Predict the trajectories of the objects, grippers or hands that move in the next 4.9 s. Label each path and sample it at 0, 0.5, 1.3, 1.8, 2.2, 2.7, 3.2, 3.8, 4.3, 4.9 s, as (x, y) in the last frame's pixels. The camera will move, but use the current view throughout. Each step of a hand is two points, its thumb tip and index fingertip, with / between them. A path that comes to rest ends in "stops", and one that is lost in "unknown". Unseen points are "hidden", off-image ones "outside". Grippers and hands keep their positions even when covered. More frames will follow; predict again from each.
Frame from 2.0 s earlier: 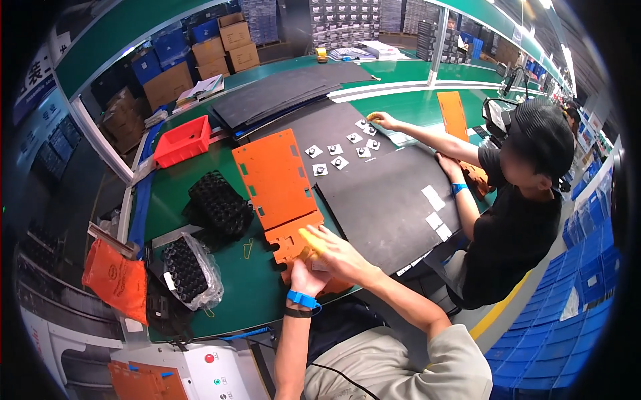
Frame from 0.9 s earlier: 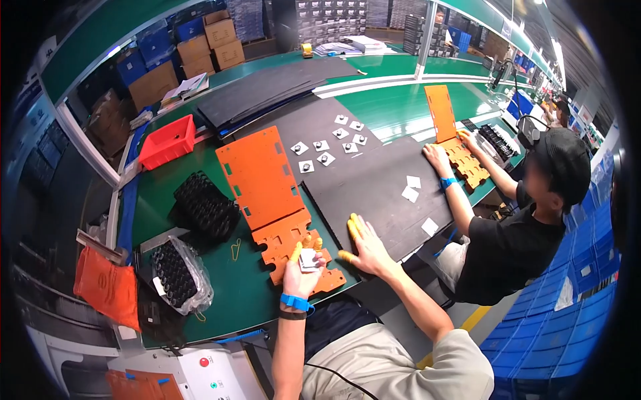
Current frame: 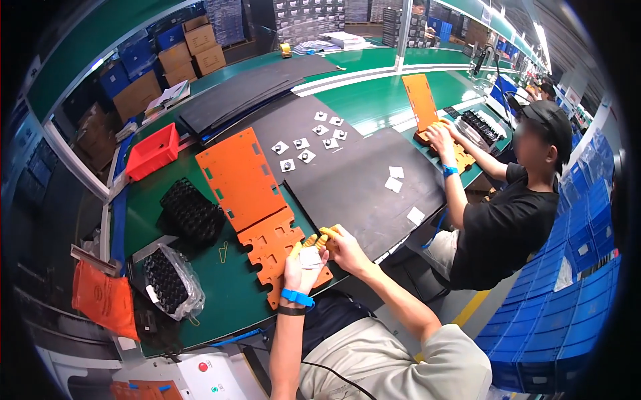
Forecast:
stack of white square plates: (311, 258) (309, 258) (305, 265) (304, 261) (303, 262) (303, 261) (302, 260) (306, 263) (297, 259) (293, 266)
white square plate: (394, 185) (394, 185) (394, 185) (394, 185) (356, 203) (309, 224) hidden hidden hidden hidden
white square plate: (397, 172) (397, 172) (397, 172) (397, 172) (377, 191) (348, 218) (343, 218) hidden hidden hidden
left hand: (298, 241)/(313, 237) (295, 243)/(312, 238) (291, 249)/(307, 241) (290, 248)/(303, 244) (289, 249)/(302, 245) (288, 248)/(302, 243) (287, 249)/(301, 243) (292, 247)/(307, 241) (287, 242)/(295, 245) (280, 248)/(288, 252)
right hand: (327, 246)/(322, 231) (334, 234)/(329, 223) (330, 241)/(335, 238) (363, 179)/(382, 162) (335, 223)/(345, 193) (325, 237)/(328, 230) (326, 234)/(327, 220) (324, 255)/(315, 240) (356, 274)/(345, 275) (355, 265)/(345, 267)

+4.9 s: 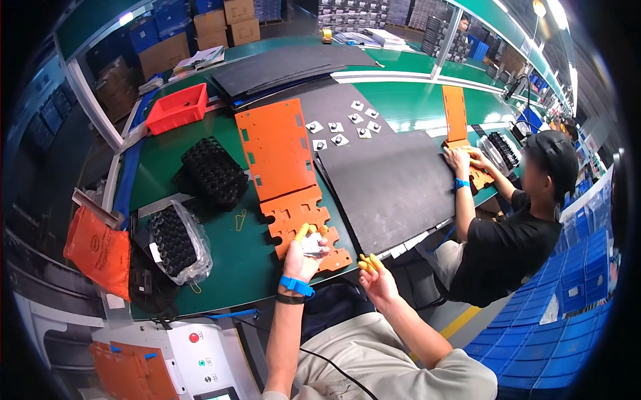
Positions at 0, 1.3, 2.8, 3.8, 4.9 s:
stack of white square plates: (314, 245) (300, 248) (245, 269) (280, 245) (276, 257)
large black foam sheet: (389, 188) (401, 176) (287, 64) stops
left hand: (303, 225)/(311, 230) (290, 229)/(298, 232) (231, 263)/(240, 256) (268, 237)/(275, 225) (266, 242)/(274, 237)
right hand: (373, 255)/(362, 256) (395, 226)/(383, 236) (277, 84)/(269, 100) (322, 183)/(327, 163) (305, 199)/(296, 189)

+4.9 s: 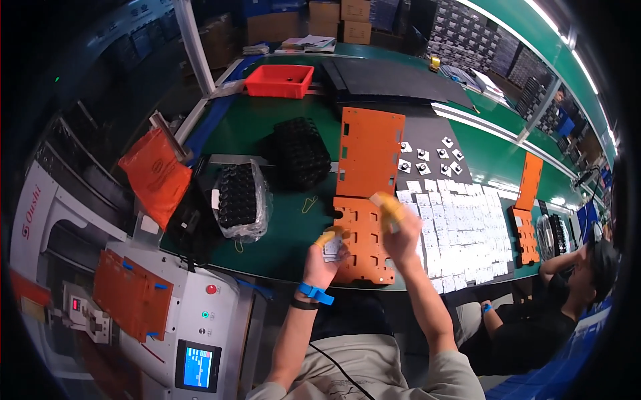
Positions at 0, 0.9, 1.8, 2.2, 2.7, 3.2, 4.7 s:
stack of white square plates: (332, 250) (252, 273) (239, 290) (255, 294) (268, 289) (309, 267) (275, 272)
white square plate: hidden hidden (249, 276) (262, 276) (279, 276) (323, 257) (384, 217)
small black lens: hidden hidden (258, 270) (275, 276) (289, 275) (331, 259) hidden
left hand: (328, 232)/(338, 231) (237, 268)/(255, 259) (265, 287)/(238, 262) (285, 286)/(251, 267) (297, 286)/(269, 261) (327, 261)/(319, 251) (261, 261)/(277, 252)
right hand: (384, 208)/(381, 196) (240, 174)/(245, 168) (266, 270)/(260, 260) (283, 277)/(275, 265) (300, 282)/(295, 267) (334, 270)/(337, 257) (267, 194)/(267, 186)

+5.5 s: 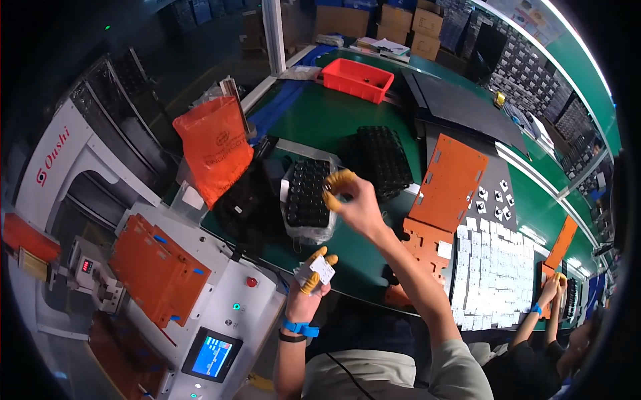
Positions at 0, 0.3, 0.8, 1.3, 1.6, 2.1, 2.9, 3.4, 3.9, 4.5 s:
stack of white square plates: (312, 274) (316, 279) (344, 297) (360, 295) (383, 291) (389, 295) (322, 294) (311, 296) (324, 291) (341, 301)
white square plate: (322, 269) (331, 276) (370, 289) (386, 285) (408, 287) (438, 269) stops
white square plate: hidden hidden hidden hidden hidden hidden hidden hidden (326, 284) (348, 296)
small black lens: (327, 188) (357, 273) (377, 282) (395, 283) (410, 288) hidden hidden hidden hidden hidden
small black lens: hidden hidden hidden hidden hidden hidden hidden hidden (338, 273) (352, 295)
left hand: (311, 272)/(321, 250) (320, 284)/(327, 253) (379, 300)/(361, 267) (390, 297)/(371, 264) (395, 286)/(404, 278) (390, 285)/(404, 279) (314, 281)/(330, 272) (302, 286)/(314, 274) (310, 277)/(330, 267) (328, 286)/(349, 275)
right hand: (326, 197)/(329, 184) (361, 281)/(362, 264) (385, 290)/(384, 278) (397, 294)/(400, 276) (413, 294)/(421, 280) (439, 270)/(439, 277) (325, 230)/(328, 219) (292, 219)/(304, 217) (340, 280)/(346, 267) (360, 301)/(358, 292)

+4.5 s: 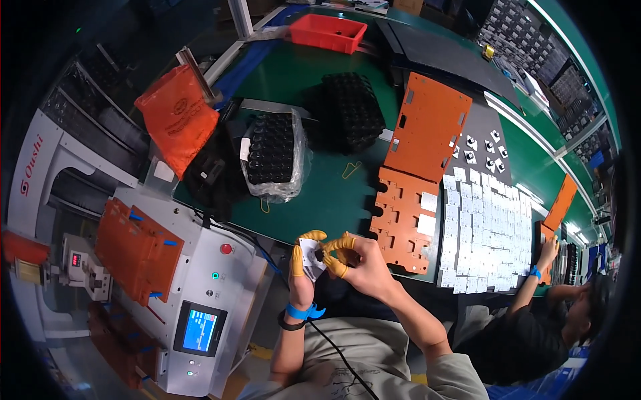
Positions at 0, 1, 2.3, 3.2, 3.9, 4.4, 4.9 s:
stack of white square plates: (309, 262) hidden (328, 258) (320, 260) (274, 275) (268, 267) (280, 275)
white square plate: (311, 256) (335, 258) (421, 249) stops
white square plate: hidden hidden hidden hidden hidden (273, 263) (291, 267)
left hand: (293, 246)/(318, 233) (313, 246)/(324, 237) (317, 236)/(341, 233) (306, 240)/(331, 245) (256, 263)/(278, 253) (265, 270)/(278, 243) (281, 274)/(288, 245)
right hand: (330, 261)/(327, 252) (345, 269)/(347, 251) (426, 248)/(428, 258) (417, 210)/(433, 214) (257, 164)/(267, 159) (300, 267)/(297, 253) (312, 271)/(307, 252)

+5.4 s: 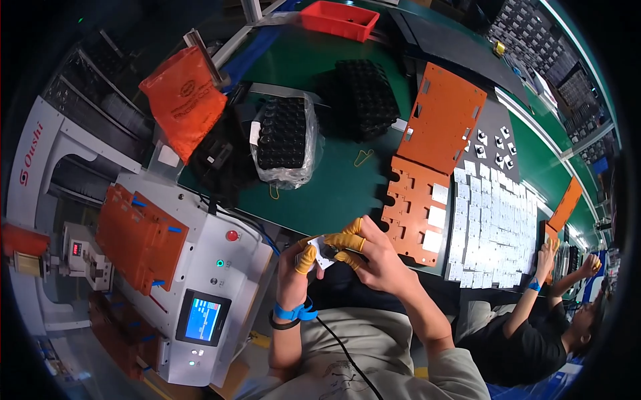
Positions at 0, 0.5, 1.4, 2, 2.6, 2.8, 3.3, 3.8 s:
white square plate: (322, 252) (340, 243) (392, 219) (392, 177) (398, 178) stops
white square plate: hidden hidden (462, 272) (462, 272) (462, 272) (462, 272) (455, 270) (439, 268)
left hand: (307, 245)/(323, 237) (323, 235)/(336, 233) (376, 217)/(377, 221) (382, 172)/(373, 171) (377, 175)/(368, 170) (358, 186)/(347, 186) (342, 197)/(335, 194) (325, 208)/(333, 205)
right hand: (343, 256)/(335, 239) (349, 256)/(351, 234) (383, 242)/(393, 227) (436, 269)/(444, 257) (367, 272)/(373, 255) (425, 281)/(432, 268) (446, 282)/(448, 269) (434, 283)/(436, 278)

